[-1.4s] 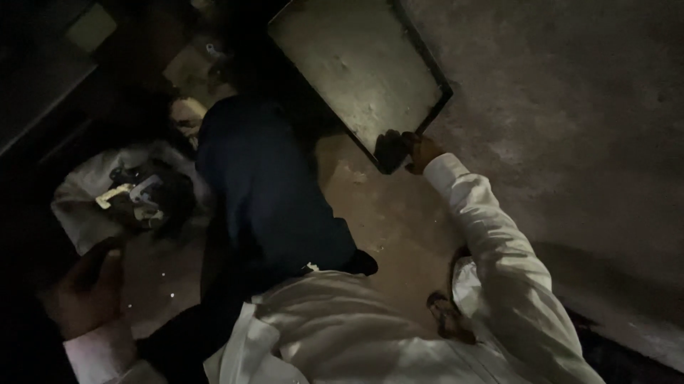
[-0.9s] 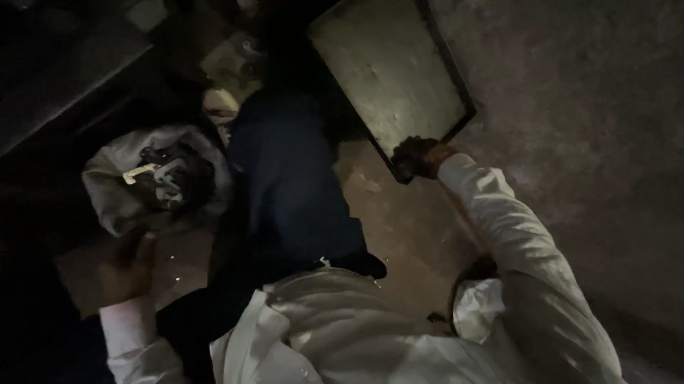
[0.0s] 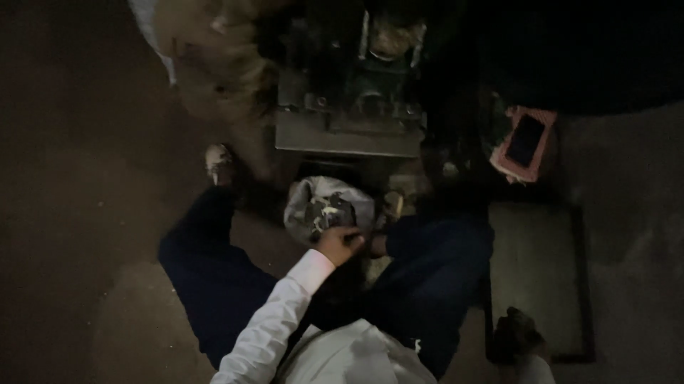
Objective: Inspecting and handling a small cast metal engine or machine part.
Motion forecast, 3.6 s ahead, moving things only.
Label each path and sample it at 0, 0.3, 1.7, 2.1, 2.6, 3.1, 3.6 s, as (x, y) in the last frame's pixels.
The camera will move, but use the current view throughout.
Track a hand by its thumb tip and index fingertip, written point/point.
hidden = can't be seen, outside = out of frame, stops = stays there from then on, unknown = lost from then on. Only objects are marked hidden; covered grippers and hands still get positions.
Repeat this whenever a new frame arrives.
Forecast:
rectangular metal tray: (537, 281) (537, 281) (517, 283) (523, 295) (527, 298) (502, 346) outside
bunch of small dark metal parts: (513, 333) (527, 318) (328, 267) (335, 282) (334, 272) (336, 269) (329, 261)
left hand: (362, 240)/(359, 230) (409, 272)/(410, 252) (316, 265)/(328, 273) (329, 278)/(339, 280) (324, 272)/(336, 277) (325, 268)/(337, 267) (315, 259)/(330, 260)
right hand: (509, 377)/(509, 355) (504, 353)/(508, 335) (534, 360)/(525, 375) (509, 363)/(508, 367) (522, 374)/(517, 370) outside outside

